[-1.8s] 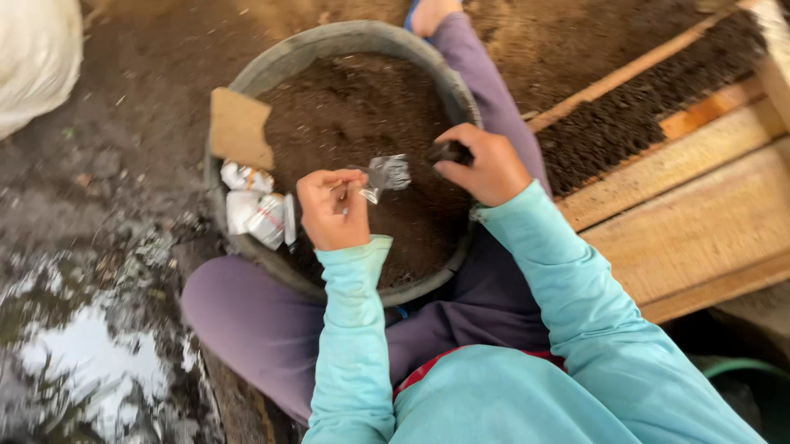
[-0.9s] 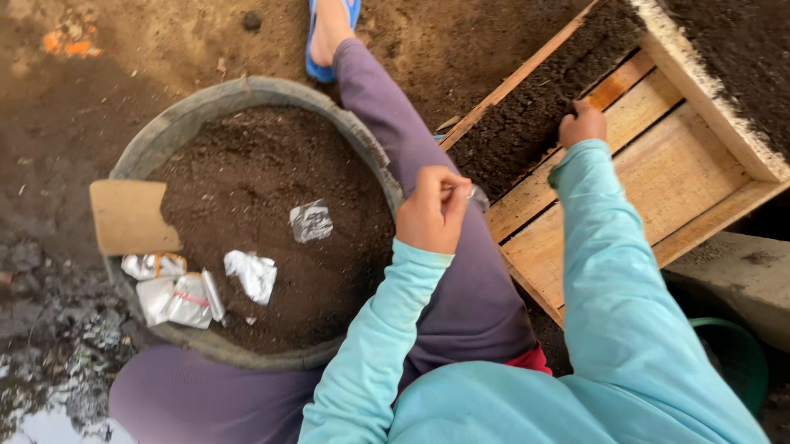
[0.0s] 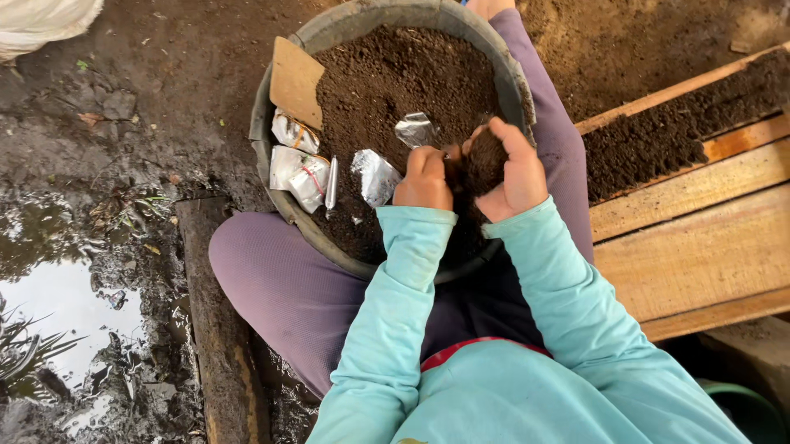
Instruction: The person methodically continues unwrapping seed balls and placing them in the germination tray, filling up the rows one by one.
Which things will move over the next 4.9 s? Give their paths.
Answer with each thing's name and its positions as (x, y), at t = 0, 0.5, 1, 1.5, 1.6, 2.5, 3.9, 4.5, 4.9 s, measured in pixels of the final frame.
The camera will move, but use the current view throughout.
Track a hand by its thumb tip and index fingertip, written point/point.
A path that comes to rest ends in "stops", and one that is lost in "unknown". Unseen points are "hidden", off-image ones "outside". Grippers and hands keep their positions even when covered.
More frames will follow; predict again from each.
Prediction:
small clear plastic soil bag: (454, 166) (456, 182) (613, 158) (700, 151) (693, 156) hidden hidden hidden hidden
small clear plastic soil bag: (415, 130) (415, 130) (526, 136) (673, 145) (657, 148) (432, 162) (453, 174) (633, 145) (744, 152)
small clear plastic soil bag: hidden hidden hidden hidden hidden hidden hidden (417, 163) (557, 162)
left hand: (438, 167)/(441, 153) (450, 185)/(448, 173) (429, 129)/(422, 126) (651, 145)/(652, 143) (637, 150)/(636, 145) (419, 170)/(418, 144) (397, 205)/(385, 193) (405, 182)/(403, 176) (543, 173)/(538, 167)
right hand: (482, 122)/(464, 137) (456, 198)/(448, 148) (594, 169)/(614, 141) (700, 154)/(704, 142) (691, 154)/(695, 144) (442, 175)/(445, 170) (449, 190)/(445, 158) (616, 155)/(637, 133) (731, 162)/(748, 154)

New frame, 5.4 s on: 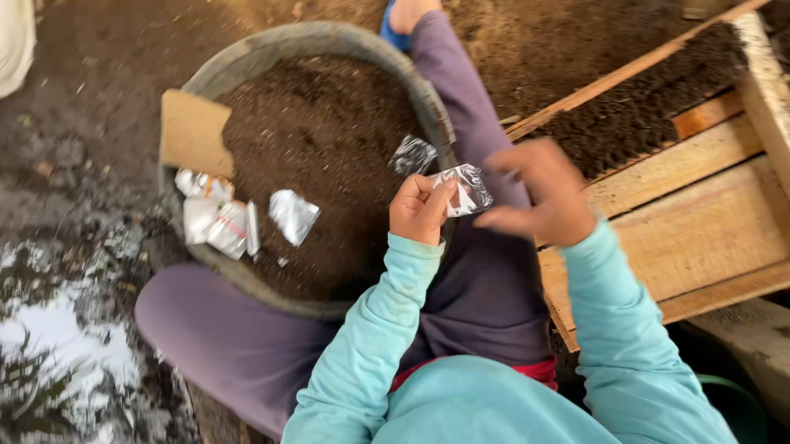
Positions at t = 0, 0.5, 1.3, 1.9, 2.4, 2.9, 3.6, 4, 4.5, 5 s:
small clear plastic soil bag: (463, 190) (286, 175) (376, 198) (486, 189) (708, 133) (678, 131) hidden hidden hidden hidden
small clear plastic soil bag: (412, 154) (412, 154) (412, 154) (422, 152) (504, 144) (504, 163) (318, 217) (292, 191) (369, 180) (374, 223)
left hand: (453, 182)/(445, 191) (284, 198)/(294, 195) (379, 210)/(372, 188) (416, 175)/(409, 143) (496, 148)/(495, 127) (502, 173)/(492, 168) (307, 228)/(293, 210) (281, 213)/(294, 208) (367, 205)/(361, 185) (364, 219)/(357, 206)
right hand: (497, 184)/(502, 157) (332, 179)/(349, 165) (366, 177)/(350, 180) (468, 202)/(479, 172) (700, 140)/(714, 133) (677, 126)/(682, 116) (354, 225)/(348, 223) (341, 131)/(360, 128) (392, 143)/(379, 142) (365, 241)/(345, 203)

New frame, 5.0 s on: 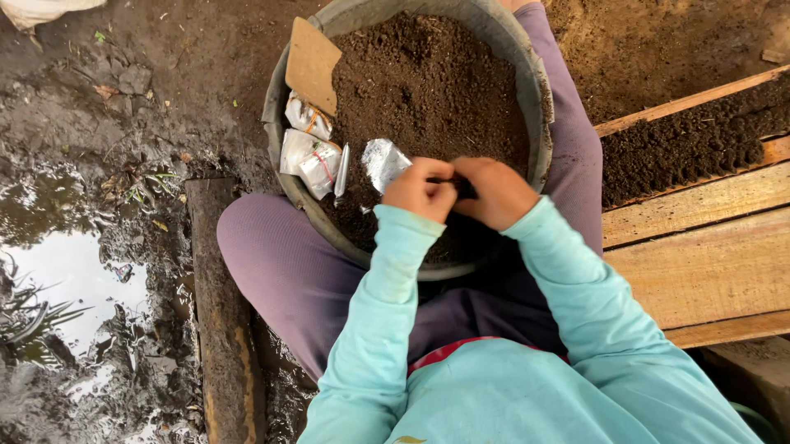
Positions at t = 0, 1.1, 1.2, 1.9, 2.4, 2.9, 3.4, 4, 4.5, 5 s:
small clear plastic soil bag: (459, 186) (731, 161) (786, 167) hidden hidden hidden hidden hidden hidden hidden
small clear plastic soil bag: hidden (581, 166) (591, 178) (560, 172) (377, 160) (428, 122) (470, 149) (521, 153) outside hidden
small clear plastic soil bag: hidden hidden hidden hidden (390, 102) (390, 102) (390, 102) (567, 107) (729, 112) (679, 119)
left hand: (447, 182)/(442, 168) (569, 160)/(561, 163) (587, 169)/(579, 170) (558, 162)/(545, 161) (371, 153)/(362, 160) (422, 139)/(425, 135) (460, 174)/(459, 156) (415, 100)/(413, 117) (592, 156)/(596, 149) (575, 152)/(574, 139)
right hand: (452, 199)/(439, 160) (719, 165)/(744, 149) (769, 168)/outside (556, 191)/(587, 125) (395, 164)/(390, 109) (436, 152)/(444, 151) (482, 146)/(464, 123) (514, 162)/(520, 132) (786, 170)/outside (740, 118)/(751, 107)

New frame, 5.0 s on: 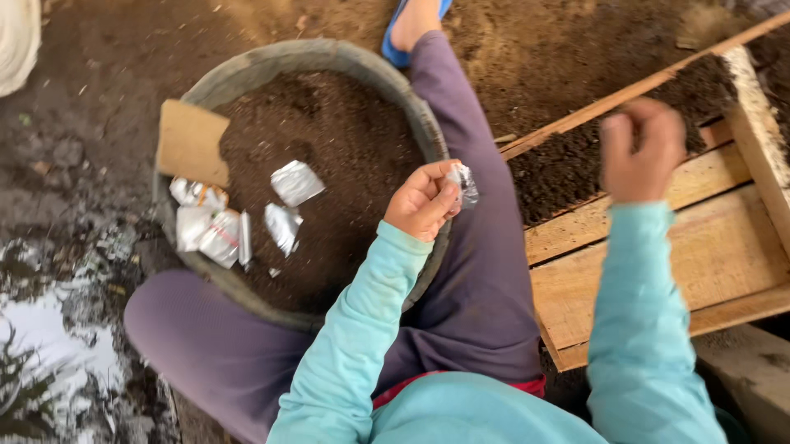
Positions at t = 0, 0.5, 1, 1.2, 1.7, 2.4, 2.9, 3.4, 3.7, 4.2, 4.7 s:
small clear plastic soil bag: (462, 185) (253, 251) (211, 275) (224, 235) (290, 236) (369, 215) (552, 158) (761, 124) hidden hidden hidden
small clear plastic soil bag: hidden hidden hidden hidden hidden hidden hidden (442, 182) (449, 199) (350, 198) (325, 191)
thin stack of shiny plastic bags: (296, 183) (296, 183) (296, 183) (296, 183) (296, 183) (292, 165) (304, 171) stops
left hand: (453, 187)/(454, 172) (338, 210)/(338, 208) (294, 210)/(283, 203) (304, 196)/(307, 196) (364, 218)/(360, 199) (315, 196)/(310, 184) (330, 202)/(321, 210) (437, 180)/(438, 180) (444, 192)/(443, 191) (358, 204)/(354, 210) (314, 200)/(317, 197)
right hand: (615, 127)/(623, 115) (355, 197)/(366, 187) (335, 189)/(339, 176) (337, 198)/(355, 187) (350, 185)/(349, 178) (384, 217)/(381, 194) (511, 171)/(520, 144) (734, 140)/(744, 129) (701, 129)/(701, 118) (359, 211)/(359, 201) (328, 209)/(343, 198)

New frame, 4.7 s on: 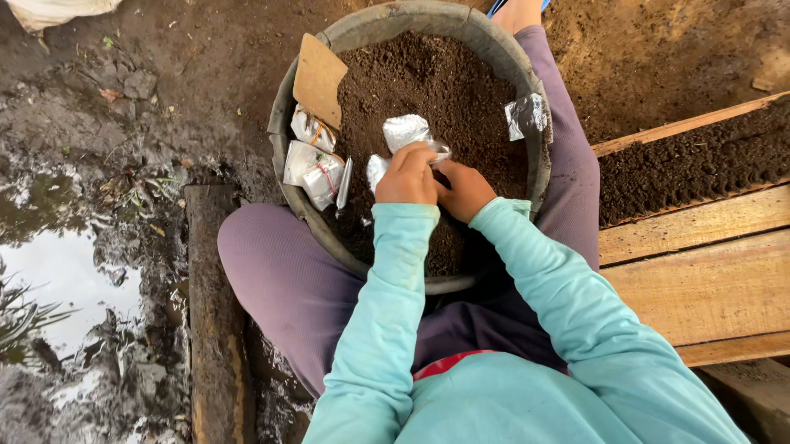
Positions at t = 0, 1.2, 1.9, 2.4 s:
small clear plastic soil bag: (438, 152) (678, 191) hidden hidden
small clear plastic bag: (526, 116) hidden (679, 166) (609, 139)
left hand: (425, 159)/(430, 156) (504, 143)/(505, 139) (688, 177)/(661, 165) (595, 148)/(584, 147)
right hand: (422, 175)/(431, 169) (658, 193)/(681, 172) outside (621, 155)/(632, 145)

